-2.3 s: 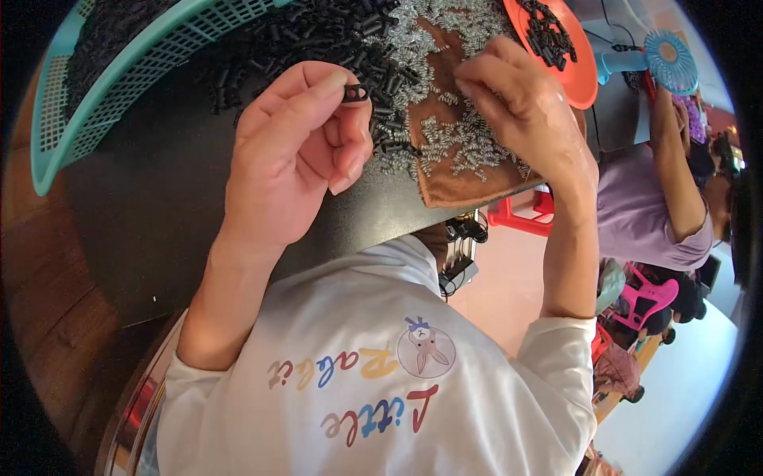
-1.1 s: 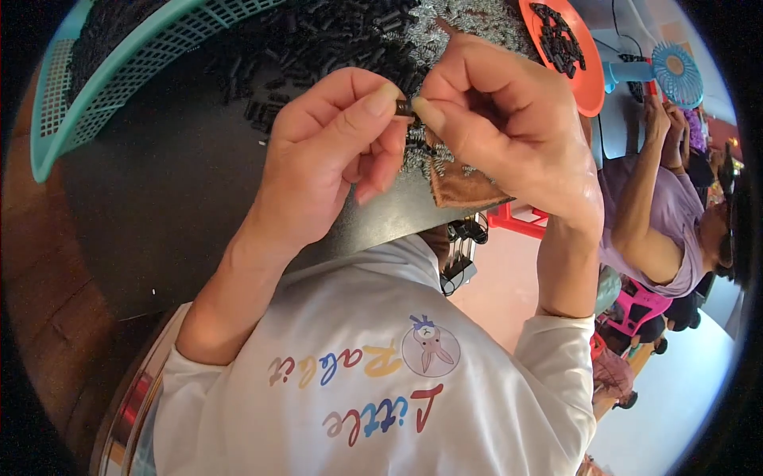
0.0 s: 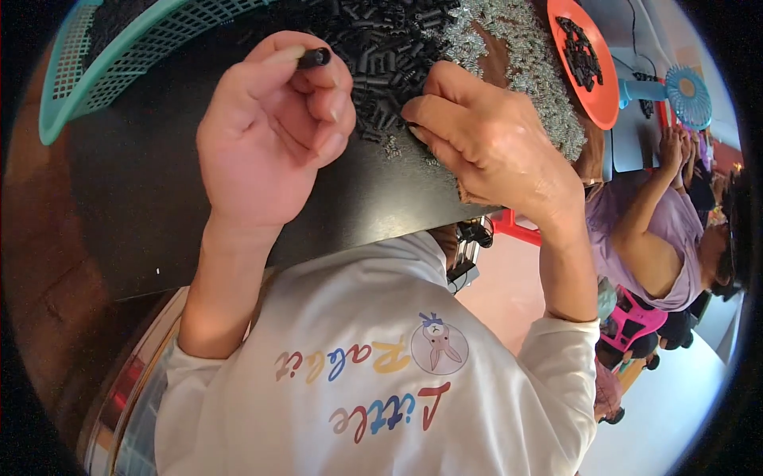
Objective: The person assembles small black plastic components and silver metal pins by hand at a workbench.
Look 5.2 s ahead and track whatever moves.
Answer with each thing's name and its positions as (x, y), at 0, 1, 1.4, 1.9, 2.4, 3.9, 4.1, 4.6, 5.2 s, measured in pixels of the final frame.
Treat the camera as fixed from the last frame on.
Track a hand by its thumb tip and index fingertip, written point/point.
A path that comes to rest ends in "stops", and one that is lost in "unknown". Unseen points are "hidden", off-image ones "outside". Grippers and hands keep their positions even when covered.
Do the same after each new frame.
black plastic tube piece: (314, 57) (422, 113) (430, 121) (441, 132) (454, 135) (466, 166) stops
black plastic insert piece: hidden (471, 121) (482, 139) (466, 140) (469, 144) (485, 177) (483, 175) (487, 171) (480, 184)
left hand: (275, 52)/(318, 58) (389, 89)/(415, 116) (403, 103)/(429, 122) (417, 116)/(440, 131) (433, 123)/(451, 136) (458, 155)/(460, 163) (457, 150)/(460, 162) (457, 147)/(461, 160) (455, 143)/(469, 154)
right hand: (441, 135)/(426, 118) (470, 139)/(483, 122) (481, 156)/(500, 135) (477, 155)/(484, 152) (475, 158)/(488, 159) (485, 193)/(507, 188) (487, 185)/(505, 186) (489, 180)/(507, 167) (475, 193)/(497, 178)

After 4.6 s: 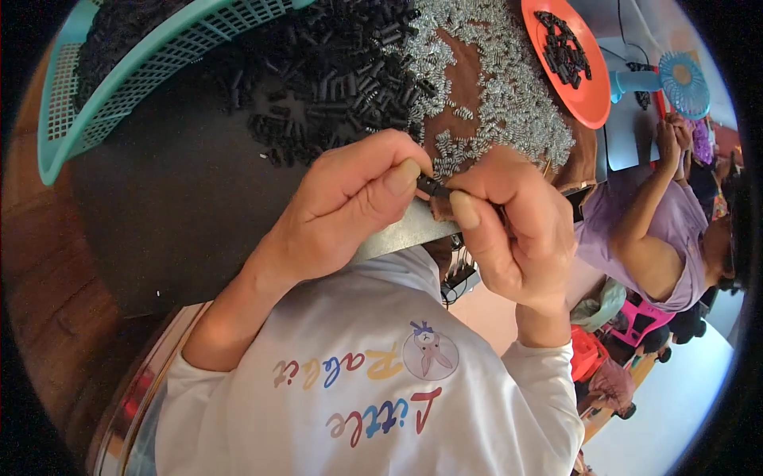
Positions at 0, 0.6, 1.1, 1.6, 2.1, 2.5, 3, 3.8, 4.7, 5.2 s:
black plastic tube piece: (426, 184) (422, 189) (422, 186) (421, 185) (415, 180) (411, 176) (411, 185) (415, 212) hidden hidden
black plastic insert piece: (444, 194) (438, 208) (436, 209) (430, 204) (426, 196) (424, 190) (414, 205) (411, 223) hidden hidden
left hand: (408, 174)/(421, 182) (404, 171)/(424, 178) (404, 166)/(428, 180) (405, 157)/(418, 175) (401, 154)/(412, 179) (394, 153)/(415, 173) (395, 156)/(412, 188) (408, 183)/(390, 220) (432, 232)/(415, 239) (410, 240)/(402, 240)
right hand: (448, 203)/(464, 189) (435, 217)/(454, 201) (433, 217)/(455, 205) (420, 215)/(437, 198) (417, 210)/(433, 193) (412, 206)/(427, 190) (401, 219)/(415, 154) (392, 226)/(431, 203) (449, 103)/(432, 68) (374, 92)/(357, 75)

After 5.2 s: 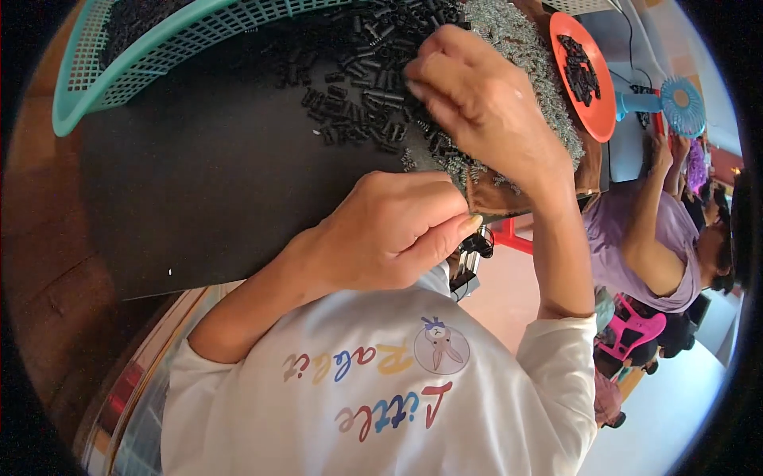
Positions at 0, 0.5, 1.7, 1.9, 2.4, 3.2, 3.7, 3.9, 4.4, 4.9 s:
black plastic tube piece: hidden (427, 98) (461, 110) (460, 109) (462, 105) (448, 96) (440, 93) stops
small silver spring: hidden hidden hidden hidden hidden hidden hidden hidden (526, 105) (508, 105)
left hand: (461, 221)/(453, 221) (459, 207)/(444, 211) (438, 81)/(459, 109) (433, 81)/(458, 108) (438, 87)/(463, 102) (421, 78)/(454, 96) (415, 74)/(450, 91) (413, 73)/(448, 92) (412, 74)/(448, 89) (409, 73)/(445, 87)
right hand: (432, 88)/(420, 70) (430, 106)/(433, 85) (527, 95)/(519, 78) (529, 92)/(520, 74) (516, 95)/(518, 86) (520, 110)/(522, 94) (534, 127)/(529, 114) (535, 122)/(530, 109) (535, 117)/(535, 107) (512, 139)/(512, 124)

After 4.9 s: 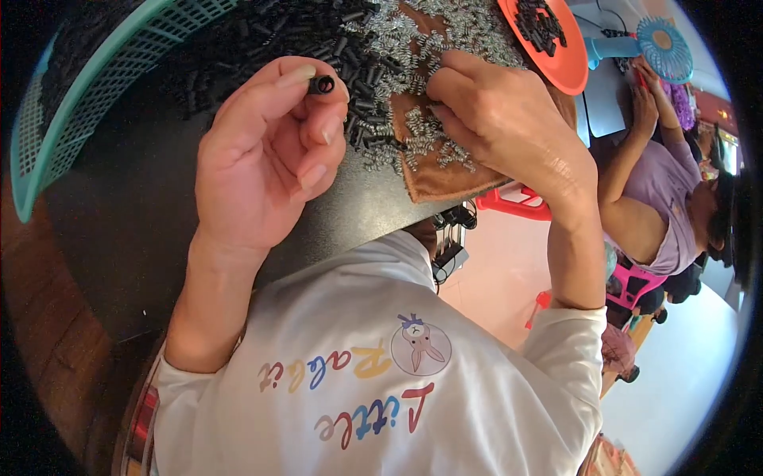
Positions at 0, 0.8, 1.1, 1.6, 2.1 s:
black plastic tube piece: (321, 84) (344, 92) (347, 97) (373, 115) (346, 129)
small silver spring: (437, 74) (359, 97) (364, 98) hidden hidden
black plastic insert piece: hidden hidden hidden (386, 117) (355, 133)
left hand: (285, 74)/(331, 78) (320, 80)/(342, 91) (316, 84)/(345, 104) (347, 101)/(373, 114) (316, 112)/(344, 160)
right hand: (456, 111)/(451, 94) (386, 104)/(405, 99) (388, 107)/(410, 107) (375, 132)/(411, 112) (349, 142)/(369, 111)

